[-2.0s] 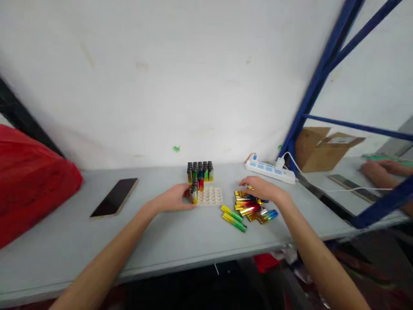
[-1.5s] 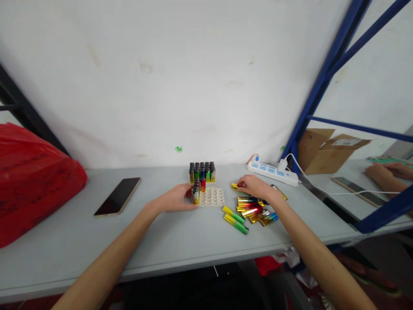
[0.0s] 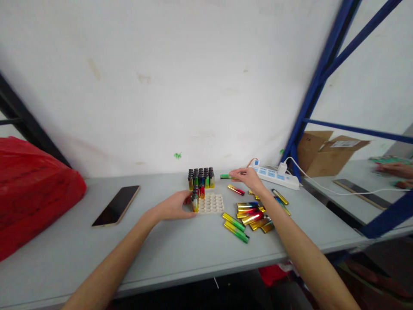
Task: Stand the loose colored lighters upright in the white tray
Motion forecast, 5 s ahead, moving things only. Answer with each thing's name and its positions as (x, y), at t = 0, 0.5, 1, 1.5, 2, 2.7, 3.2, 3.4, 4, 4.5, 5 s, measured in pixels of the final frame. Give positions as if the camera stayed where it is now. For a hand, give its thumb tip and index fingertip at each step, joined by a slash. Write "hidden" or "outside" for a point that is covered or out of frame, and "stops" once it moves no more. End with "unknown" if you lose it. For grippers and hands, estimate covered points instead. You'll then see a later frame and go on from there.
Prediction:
green and gold lighter: (226, 177) (227, 173) (228, 175) (217, 179) (206, 192) (202, 193) stops
red and gold lighter: (236, 189) (236, 189) (236, 189) (236, 189) (236, 189) (229, 185) (228, 178) (226, 178) (221, 182) (217, 189) (209, 196)
right hand: (229, 173)/(230, 175) (224, 174)/(223, 170) (221, 172)/(226, 184) (212, 179)/(214, 188) (202, 190)/(208, 196) (222, 186)/(224, 184) (229, 182)/(230, 179) (226, 178)/(226, 174) (219, 174)/(217, 184) (216, 177)/(217, 194) (207, 190)/(210, 194)

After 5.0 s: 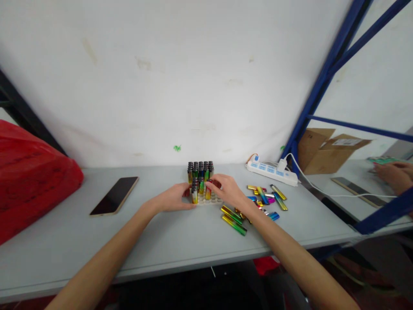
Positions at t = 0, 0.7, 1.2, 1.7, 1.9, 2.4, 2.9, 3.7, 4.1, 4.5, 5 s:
green and gold lighter: (234, 226) (234, 226) (234, 226) (234, 226) (234, 226) (230, 217) (227, 199) (223, 172) (219, 175) (215, 180) (216, 181)
green and gold lighter: (232, 215) (232, 215) (232, 215) (228, 209) (226, 209) (223, 207) (223, 205) stops
right hand: (207, 183)/(209, 187) (201, 190)/(205, 188) (238, 188)/(237, 184) (241, 211)/(243, 189) (238, 202)/(239, 183) (224, 219)/(220, 200) (227, 208)/(223, 201) (219, 164)/(218, 174) (211, 171)/(218, 183) (208, 178)/(214, 187) (209, 181)/(215, 188)

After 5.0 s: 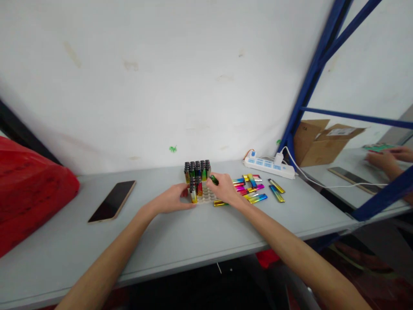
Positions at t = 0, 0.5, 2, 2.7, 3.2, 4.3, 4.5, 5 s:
green and gold lighter: (214, 180) (206, 188) (200, 191) (200, 191) (200, 191) (200, 191) (200, 191) hidden
blue and gold lighter: hidden hidden (235, 178) (222, 166) (219, 170) (212, 178) (209, 184) (202, 190)
right hand: (207, 180)/(213, 186) (201, 183)/(206, 187) (231, 179)/(232, 177) (225, 170)/(223, 168) (215, 168)/(214, 173) (212, 169)/(209, 184) (205, 181)/(206, 186) (199, 193)/(203, 190)

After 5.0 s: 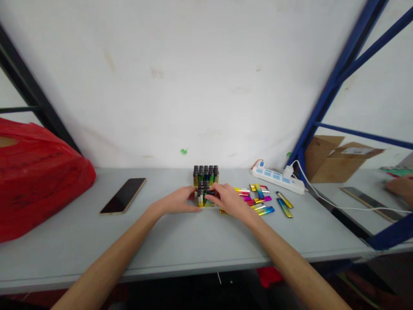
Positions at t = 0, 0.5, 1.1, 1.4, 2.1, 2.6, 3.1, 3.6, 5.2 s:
green and gold lighter: (226, 212) (226, 212) (226, 212) (226, 212) (226, 212) (226, 212) (226, 212) (226, 212) (227, 184)
blue and gold lighter: (210, 195) (207, 198) (205, 199) stops
gold metallic lighter: hidden hidden (246, 187) (236, 187) (226, 183) (225, 185) (221, 188) (212, 191) (213, 190)
right hand: (206, 197)/(210, 194) (211, 191)/(220, 197) (245, 190)/(243, 190) (241, 188)/(240, 185) (224, 177)/(221, 182) (219, 185)/(225, 195) (216, 184)/(220, 192) (210, 190)/(213, 193) (219, 180)/(221, 189)

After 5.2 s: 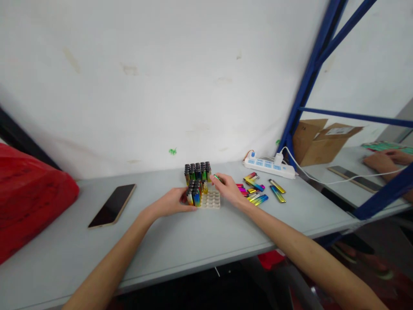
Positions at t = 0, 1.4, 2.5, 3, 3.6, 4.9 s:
green and gold lighter: (218, 179) (210, 184) (205, 189) stops
blue and gold lighter: hidden hidden hidden (251, 177) (235, 170) hidden
right hand: (210, 176)/(214, 185) (208, 183)/(210, 187) (215, 182)/(222, 187) (246, 181)/(251, 178) (229, 169)/(229, 174) unknown

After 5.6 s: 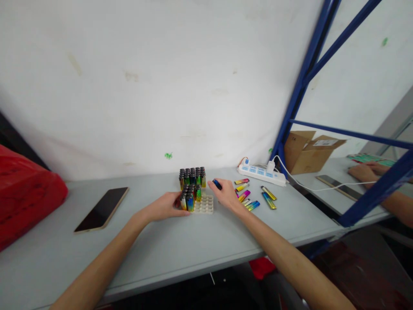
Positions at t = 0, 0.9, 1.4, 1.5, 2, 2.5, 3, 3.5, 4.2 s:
blue and gold lighter: (217, 185) (202, 198) (198, 194) stops
red and gold lighter: (242, 181) (242, 181) (242, 181) (242, 181) (236, 183) (223, 175) (214, 182) (215, 189) (205, 194)
right hand: (209, 182)/(217, 191) (199, 193)/(204, 197) (198, 196)/(206, 198) (208, 186)/(211, 189) (240, 183)/(237, 183) (220, 176)/(220, 173) (213, 176)/(212, 184) (213, 180)/(217, 193) (203, 192)/(203, 191)

